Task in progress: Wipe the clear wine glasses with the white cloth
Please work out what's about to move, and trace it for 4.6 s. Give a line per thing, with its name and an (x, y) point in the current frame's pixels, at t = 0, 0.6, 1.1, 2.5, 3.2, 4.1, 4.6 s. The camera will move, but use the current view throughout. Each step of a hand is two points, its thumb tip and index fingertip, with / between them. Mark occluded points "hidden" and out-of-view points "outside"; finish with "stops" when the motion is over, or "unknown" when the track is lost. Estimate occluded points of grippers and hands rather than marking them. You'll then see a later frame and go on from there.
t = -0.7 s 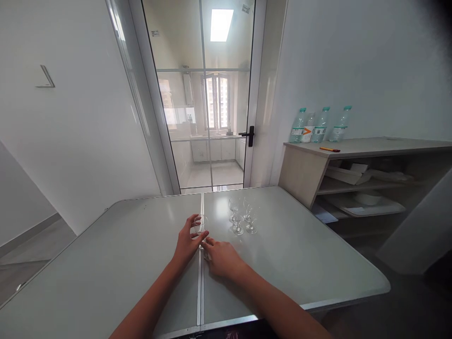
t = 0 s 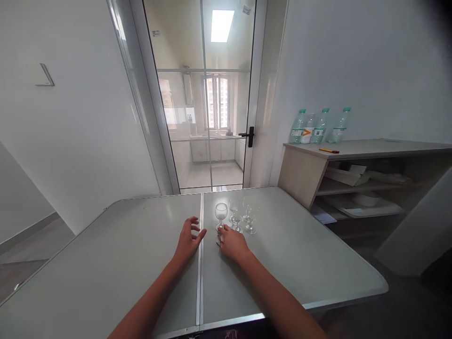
left hand: (205, 228)/(199, 220) (204, 228)/(200, 222) (204, 228)/(200, 223) (207, 246)/(209, 249) (216, 239)/(217, 231) (233, 219)/(226, 205) (227, 213)/(221, 203)
right hand: (224, 242)/(219, 229) (226, 237)/(222, 226) (226, 237)/(223, 229) (214, 279)/(208, 281) (217, 278)/(212, 281) stops

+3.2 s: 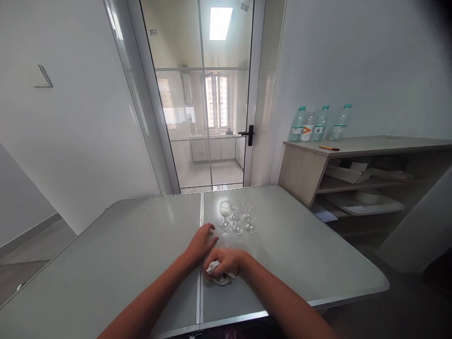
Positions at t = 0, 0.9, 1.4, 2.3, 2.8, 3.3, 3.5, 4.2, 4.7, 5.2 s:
round clear wine glass: (225, 214) (226, 215) (222, 214) (174, 204) (172, 207) (172, 209) (172, 209) (171, 209) (174, 212) (174, 212)
left hand: (216, 238)/(217, 230) (233, 219)/(226, 204) (227, 212)/(221, 203) (183, 201)/(171, 197) (181, 203)/(169, 200) (180, 205)/(168, 202) (180, 205)/(168, 202) (178, 206)/(163, 202) (191, 194)/(191, 188) (245, 216)/(251, 208)
right hand: (217, 278)/(212, 280) (217, 277)/(210, 280) (216, 278)/(211, 278) (216, 278)/(209, 280) (215, 279)/(208, 281) (215, 280)/(208, 281) (215, 280)/(208, 281) (215, 279)/(208, 281) (214, 279)/(207, 279) (213, 277)/(204, 274)

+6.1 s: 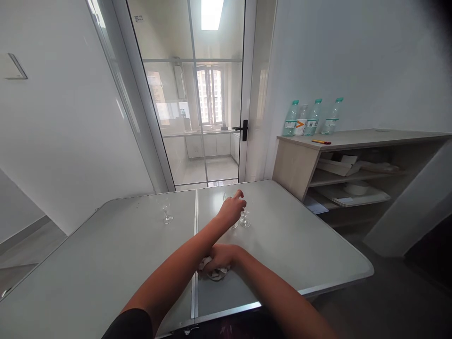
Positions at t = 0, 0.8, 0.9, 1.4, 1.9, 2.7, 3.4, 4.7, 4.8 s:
clear wine glass: (234, 218) (187, 213) (173, 216) (157, 225) (154, 226) (146, 236) stops
clear wine glass: (244, 214) (199, 203) (186, 208) (169, 219) (167, 220) stops
round clear wine glass: (228, 204) (228, 204) (228, 204) (228, 204) (228, 204) (228, 204) (231, 208) (166, 233) (164, 235)
clear wine glass: (241, 204) (241, 204) (241, 204) (241, 204) (241, 204) (241, 204) (243, 204) (176, 229) (174, 232)
left hand: (239, 208)/(243, 210) (190, 200)/(193, 204) (176, 203)/(179, 208) (155, 213)/(158, 218) (155, 217)/(157, 219) (162, 205)/(161, 198) (238, 201)/(244, 198) (162, 224)/(166, 230) (160, 226)/(162, 232)

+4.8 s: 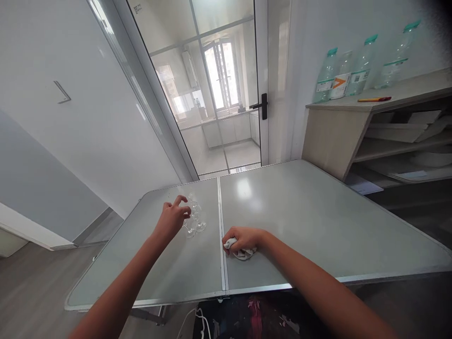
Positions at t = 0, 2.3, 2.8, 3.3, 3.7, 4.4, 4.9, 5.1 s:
white cloth: (239, 250) (253, 210) (253, 204) (253, 201) (247, 206) (250, 202) stops
round clear wine glass: (191, 219) (191, 217) (190, 207) (210, 203) (221, 206) (218, 203) (230, 205) (235, 208)
clear wine glass: (199, 217) (173, 216) stops
left hand: (185, 212)/(189, 217) (228, 202)/(232, 196) (202, 204)/(203, 202) (208, 210)/(221, 203) (222, 209)/(233, 207) (224, 204)/(218, 193) (237, 209)/(229, 196) (240, 213)/(236, 197)
right hand: (235, 252)/(229, 254) (261, 198)/(258, 197) (262, 188)/(258, 190) (260, 190)/(256, 190) (254, 195)/(251, 194) (258, 187)/(252, 191) unknown

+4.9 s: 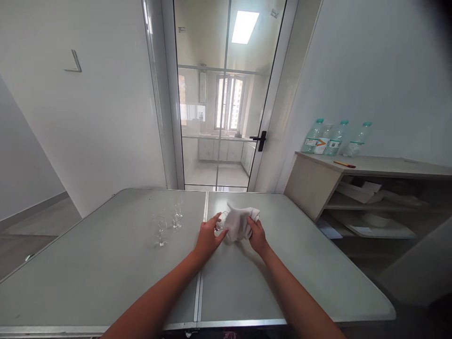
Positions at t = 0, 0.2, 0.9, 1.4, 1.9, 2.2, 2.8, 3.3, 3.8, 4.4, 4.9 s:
white cloth: (240, 225) (240, 225) (243, 227) (236, 229) (242, 225) (242, 232) (243, 233) (240, 236) (241, 230) (242, 232) (237, 233)
round clear wine glass: (221, 223) (226, 228) (233, 236) (231, 232) (234, 231) (233, 236) (231, 238) (233, 236) stops
left hand: (226, 229)/(222, 214) (228, 234)/(228, 216) (235, 229)/(239, 237) (233, 241)/(233, 227) (237, 240)/(232, 231) (239, 238)/(235, 244) (232, 228)/(234, 241) (237, 241)/(234, 237) (237, 238)/(233, 240) (233, 228)/(236, 242) (233, 240)/(230, 227)

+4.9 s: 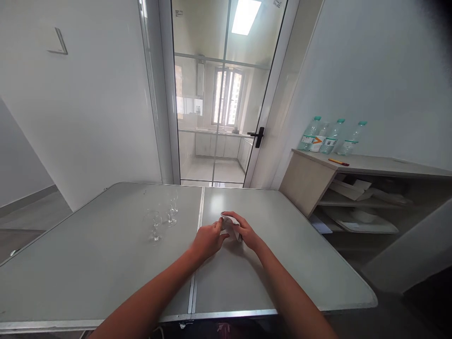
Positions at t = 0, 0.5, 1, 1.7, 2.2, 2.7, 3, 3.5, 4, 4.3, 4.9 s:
white cloth: (232, 228) (234, 221) (240, 227) (238, 229) (241, 215) (235, 231) (229, 220) (227, 214) (235, 227) (229, 228) (228, 218)
round clear wine glass: (227, 228) (228, 229) (231, 230) (229, 232) (233, 224) (228, 221) (218, 213) (221, 220) (231, 225) (217, 213) (223, 224)
left hand: (228, 235)/(225, 221) (228, 224)/(230, 235) (230, 224)/(231, 237) (230, 227)/(232, 238) (231, 234)/(230, 229) (228, 226)/(217, 224) (220, 217)/(209, 222) (220, 230)/(217, 222) (230, 235)/(226, 221) (220, 217)/(211, 219) (225, 233)/(224, 233)
right hand: (232, 223)/(224, 215) (232, 223)/(228, 221) (239, 218)/(232, 216) (234, 222)/(231, 223) (244, 211)/(239, 209) (240, 210)/(230, 213) (233, 217)/(223, 212) (225, 232)/(215, 218) (240, 208)/(230, 216) (236, 211)/(221, 213) (227, 230)/(220, 222)

